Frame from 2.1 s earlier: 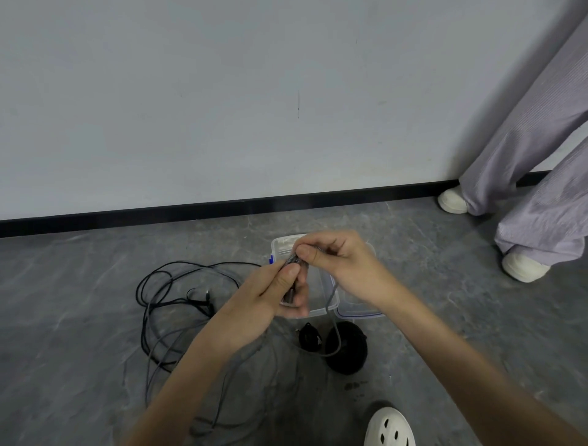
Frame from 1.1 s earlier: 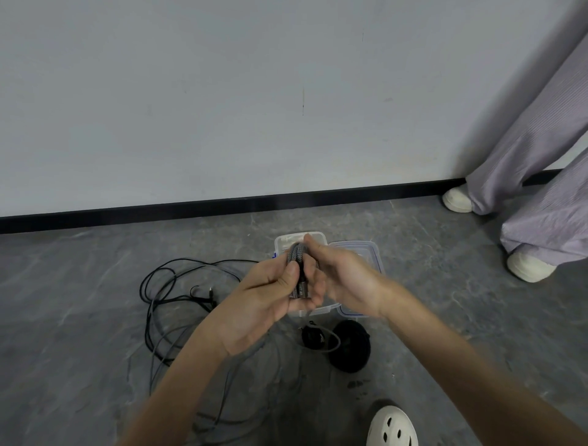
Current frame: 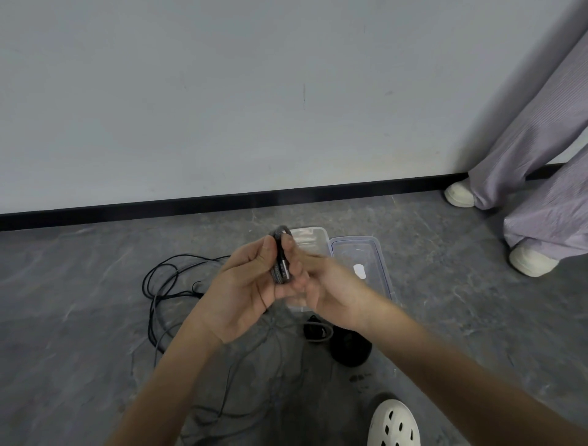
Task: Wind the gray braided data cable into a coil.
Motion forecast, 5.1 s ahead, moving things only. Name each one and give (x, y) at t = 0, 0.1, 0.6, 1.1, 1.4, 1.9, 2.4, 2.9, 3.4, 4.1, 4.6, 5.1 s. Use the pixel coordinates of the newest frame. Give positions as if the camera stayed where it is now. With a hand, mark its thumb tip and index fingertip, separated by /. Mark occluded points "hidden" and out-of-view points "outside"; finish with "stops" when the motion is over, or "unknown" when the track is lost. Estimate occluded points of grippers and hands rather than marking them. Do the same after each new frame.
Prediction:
gray braided data cable: (280, 256) (278, 254) (264, 255) (264, 250) (267, 249) (247, 241) (242, 236) (277, 266) (302, 286) (283, 248) (251, 241) (228, 236)
left hand: (279, 237)/(302, 249) (276, 237)/(297, 245) (259, 236)/(276, 243) (259, 236)/(275, 244) (264, 234)/(277, 240) (254, 233)/(269, 237) (251, 239)/(259, 252) (277, 252)/(279, 291) (309, 278)/(323, 309) (273, 235)/(284, 255) (236, 219)/(253, 229) (214, 219)/(236, 225)
right hand: (286, 252)/(269, 255) (280, 261)/(260, 259) (270, 294)/(267, 310) (279, 284)/(277, 296) (280, 280)/(287, 298) (259, 310)/(254, 313) (270, 301)/(263, 297) (295, 250)/(286, 278) (300, 248)/(306, 248) (297, 250)/(276, 252) (273, 280)/(265, 268) (257, 295)/(261, 310)

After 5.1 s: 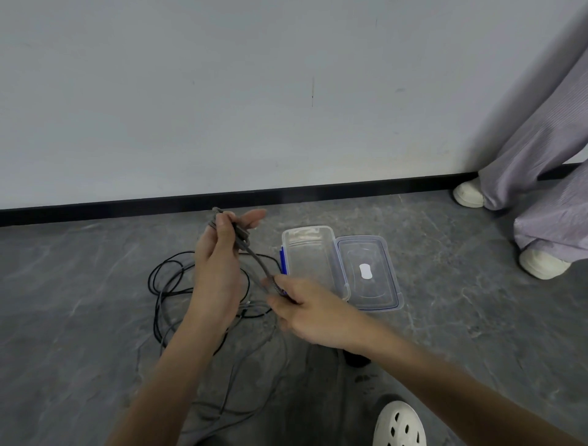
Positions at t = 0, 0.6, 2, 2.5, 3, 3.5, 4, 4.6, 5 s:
gray braided data cable: (237, 234) (284, 257) (271, 245) (245, 238) (306, 270) (263, 229) (226, 223) (210, 221) (239, 235)
left hand: (223, 215)/(245, 222) (294, 255)/(288, 283) (275, 242)/(280, 268) (247, 233)/(261, 256) (306, 257)/(314, 280) (257, 221)/(273, 231) (231, 212)/(250, 223) (234, 217)/(245, 227) (257, 241)/(255, 257)
right hand: (266, 293)/(270, 309) (295, 274)/(300, 291) (322, 241)/(319, 250) (328, 239)/(307, 249) (345, 227)/(332, 236) (300, 270)/(296, 283) (274, 295)/(276, 305) (274, 332)/(281, 337) (303, 300)/(308, 319)

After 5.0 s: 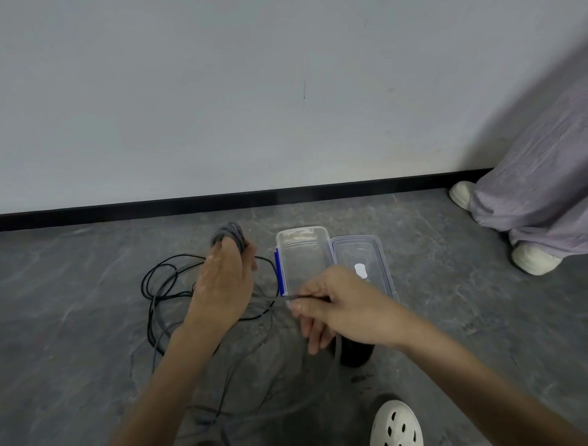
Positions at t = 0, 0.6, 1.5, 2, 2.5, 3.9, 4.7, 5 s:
gray braided data cable: (230, 237) (286, 278) (276, 250) (272, 247) (300, 262) (237, 232) (294, 295) (297, 284)
left hand: (249, 242)/(247, 258) (303, 279)/(298, 311) (277, 248)/(281, 284) (278, 247)/(283, 279) (300, 252)/(313, 283) (254, 234)/(263, 255) (305, 266)/(309, 308) (303, 260)/(309, 299)
right hand: (295, 301)/(301, 320) (318, 253)/(314, 266) (322, 236)/(326, 235) (335, 238)/(318, 225) (329, 241)/(315, 241) (271, 314)/(258, 314) (297, 260)/(310, 260) (301, 252)/(306, 254)

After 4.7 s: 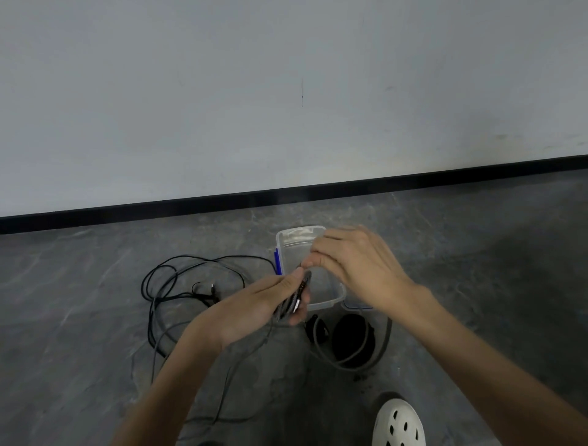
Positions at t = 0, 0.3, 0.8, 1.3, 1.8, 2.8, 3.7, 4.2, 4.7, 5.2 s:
gray braided data cable: (294, 294) (298, 283) (286, 263) (281, 252) (274, 244) (241, 229) (284, 271) (299, 278) (243, 234) (274, 249)
left hand: (305, 265)/(309, 307) (303, 259)/(309, 299) (280, 239)/(288, 277) (268, 227)/(291, 257) (264, 227)/(291, 238) (240, 220)/(270, 230) (302, 264)/(292, 300) (313, 269)/(300, 306) (256, 227)/(255, 258) (288, 242)/(274, 279)
right hand: (297, 259)/(309, 259) (301, 251)/(306, 253) (312, 239)/(300, 231) (295, 268)/(281, 242) (291, 279)/(273, 258) (265, 307)/(262, 317) (301, 251)/(305, 254) (304, 242)/(291, 229) (315, 234)/(307, 252) (335, 232)/(330, 255)

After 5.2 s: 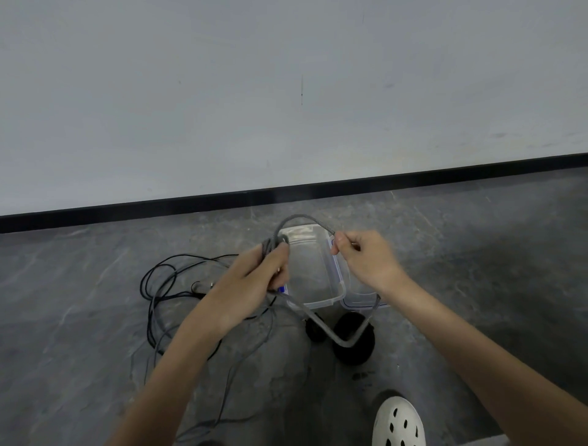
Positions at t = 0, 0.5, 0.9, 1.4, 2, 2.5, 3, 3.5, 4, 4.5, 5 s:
gray braided data cable: (275, 248) (293, 250) (244, 233) (239, 234) (272, 255) (276, 262) (265, 247) (224, 235) (249, 254) (298, 271) (314, 277)
left hand: (289, 241)/(276, 278) (298, 241)/(292, 271) (227, 211)/(247, 221) (263, 228)/(270, 228) (296, 260)/(285, 270) (297, 280)/(291, 281) (290, 274)/(277, 254) (261, 255)/(236, 243) (286, 268)/(264, 264) (315, 278)/(305, 310) (324, 261)/(322, 295)
right hand: (336, 230)/(331, 254) (308, 253)/(311, 270) (285, 280)/(297, 301) (281, 291)/(272, 279) (284, 297)/(292, 301) (304, 290)/(300, 285) (297, 282)/(311, 278) (315, 260)/(313, 272) (346, 236)/(337, 247) (358, 219)/(334, 212) (335, 232)/(320, 192)

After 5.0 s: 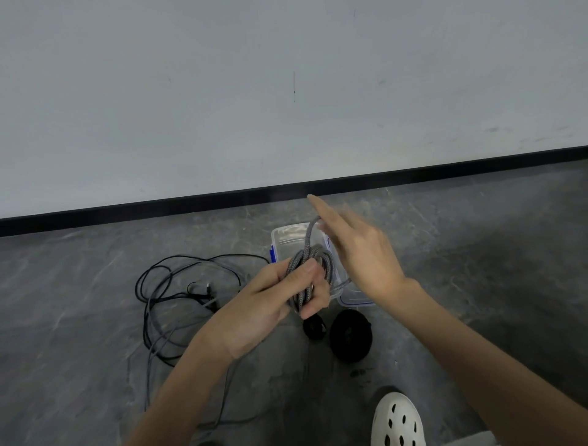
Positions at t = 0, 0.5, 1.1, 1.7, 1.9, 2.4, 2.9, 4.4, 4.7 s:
gray braided data cable: (309, 275) (265, 239) (239, 236) (212, 225) (204, 222) (223, 230) (277, 267) (267, 256) (278, 260)
left hand: (318, 259)/(316, 293) (251, 220)/(271, 232) (245, 217)/(269, 238) (231, 217)/(245, 231) (225, 214)/(239, 228) (247, 231)/(250, 244) (290, 251)/(293, 300) (271, 233)/(270, 271) (282, 238)/(285, 277)
right hand: (329, 229)/(314, 189) (276, 279)/(278, 247) (270, 306)/(244, 272) (245, 305)/(238, 302) (245, 300)/(240, 300) (276, 267)/(263, 290) (295, 268)/(291, 284) (319, 250)/(306, 257) (333, 224)/(320, 236)

